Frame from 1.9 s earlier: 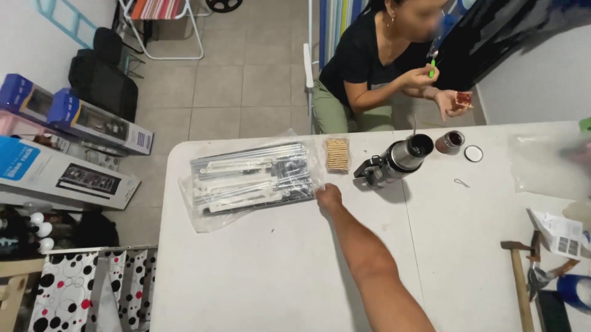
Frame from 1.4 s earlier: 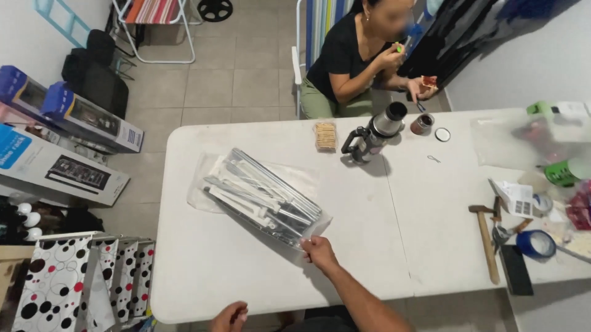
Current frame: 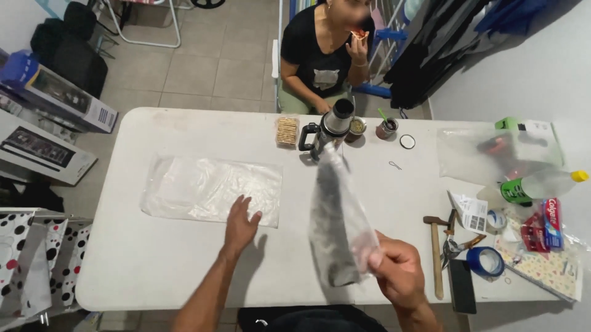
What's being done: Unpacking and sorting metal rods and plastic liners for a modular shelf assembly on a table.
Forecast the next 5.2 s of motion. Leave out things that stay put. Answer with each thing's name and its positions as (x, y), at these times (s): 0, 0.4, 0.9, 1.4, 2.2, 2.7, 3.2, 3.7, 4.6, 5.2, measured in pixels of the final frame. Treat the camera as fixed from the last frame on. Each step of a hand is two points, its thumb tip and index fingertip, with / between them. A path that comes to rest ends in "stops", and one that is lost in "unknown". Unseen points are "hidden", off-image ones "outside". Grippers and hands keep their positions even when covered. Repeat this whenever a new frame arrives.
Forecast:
clear plastic bag of shelf parts: (340, 221) (350, 244) (387, 299) (396, 290) (385, 274) (370, 274) (382, 272) (389, 268) (433, 284) (413, 275)
black liners with metal rods: (332, 226) (347, 247) hidden hidden (385, 270) (366, 275) (380, 271) (392, 267) (435, 285) (421, 283)
left hand: (258, 212)/(248, 198) (293, 199)/(294, 197) (364, 271)/(361, 272) (357, 250)/(358, 251) (319, 245)/(315, 241) (303, 261)/(316, 245) (310, 256)/(328, 236) (304, 251)/(326, 236) (368, 274)/(401, 258) (370, 284)/(395, 270)
right hand: (371, 258)/(365, 274) (390, 245)/(391, 257) (365, 274)/(364, 273) (380, 260)/(381, 260) (404, 262)/(403, 262) (396, 279)/(384, 271) (412, 278)/(398, 272) (420, 277)/(416, 283) (378, 299)/(386, 263) (378, 299)/(377, 282)

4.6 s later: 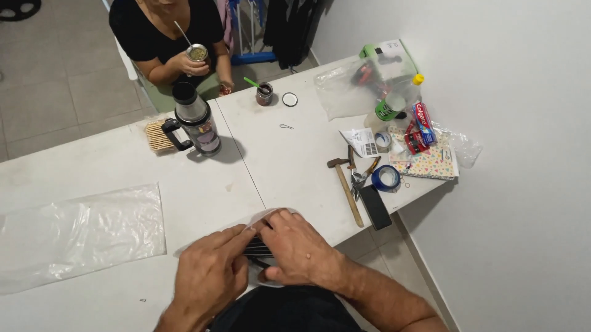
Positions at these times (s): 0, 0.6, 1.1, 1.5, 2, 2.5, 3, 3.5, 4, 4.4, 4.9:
clear plastic bag of shelf parts: (261, 245) (247, 245) (250, 256) (252, 258) (298, 240) (230, 230) (145, 223) (153, 225) (161, 228) (159, 234) (179, 238)
black liners with metal rods: (258, 247) (244, 255) (235, 260) (243, 258) (309, 234) (251, 223) (179, 218) (190, 230) (192, 244) (194, 247) (193, 259)
left hand: (233, 256)/(256, 226) (246, 261)/(262, 238) (270, 273)/(284, 252) (287, 281)/(307, 266) (243, 276)/(240, 277) (215, 246)/(224, 236) (138, 255)/(146, 237) (156, 259)/(157, 236) (177, 260)/(175, 238) (127, 255)/(153, 228) (164, 245)/(165, 258)
right hand: (252, 274)/(260, 232) (270, 267)/(266, 252) (302, 274)/(299, 273) (319, 292)/(325, 295) (326, 281)/(331, 277) (270, 274)/(270, 280) (252, 270)/(228, 238) (231, 226)/(226, 217) (194, 282)/(198, 235) (203, 275)/(191, 223) (203, 284)/(192, 215)

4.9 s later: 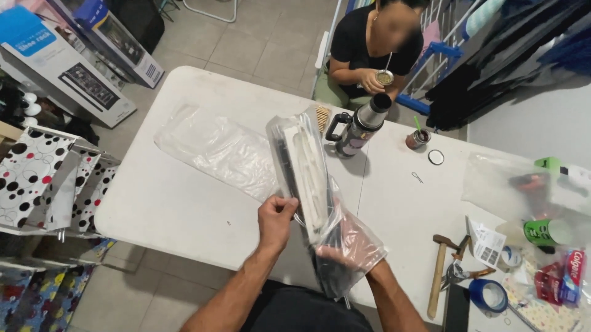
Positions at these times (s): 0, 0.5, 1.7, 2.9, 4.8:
clear plastic bag of shelf parts: (314, 203) (312, 212) (310, 226) (328, 241) (273, 205)
black liners with metal rods: (319, 226) (311, 233) (316, 241) (342, 260) (330, 233)
left hand: (296, 199)/(289, 209) (288, 193)/(289, 197) (303, 247)/(296, 245) (270, 197)/(270, 196) (245, 277)/(242, 271)
right hand: (316, 251)/(337, 194) (308, 254)/(327, 200) (329, 268)/(326, 224) (346, 274)/(336, 247) outside

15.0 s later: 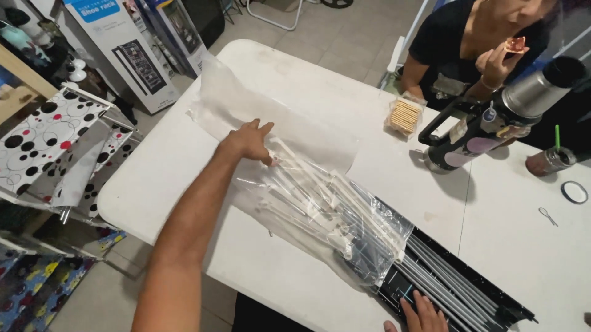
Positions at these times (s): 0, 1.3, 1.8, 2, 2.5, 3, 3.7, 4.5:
clear plastic bag of shelf parts: (323, 207) (307, 209) (309, 214) (311, 210) (314, 210) (312, 209) (298, 204) (300, 207)
black liners with metal rods: (434, 281) (427, 300) (428, 297) (435, 292) (435, 290) (426, 285) (409, 271) (419, 284)
left hand: (276, 163)/(271, 123) (291, 152)/(281, 138) (292, 152)/(282, 139) (293, 153)/(282, 139) (294, 152)/(283, 138) (294, 153)/(284, 138) (292, 155)/(284, 139) (239, 148)/(239, 151)
right hand: (386, 319)/(402, 299) (381, 310)/(413, 247) (394, 295)/(409, 249) (398, 286)/(406, 246) (380, 273)/(393, 238) (365, 262)/(371, 222) (327, 232)/(334, 198) (341, 225)/(340, 222)

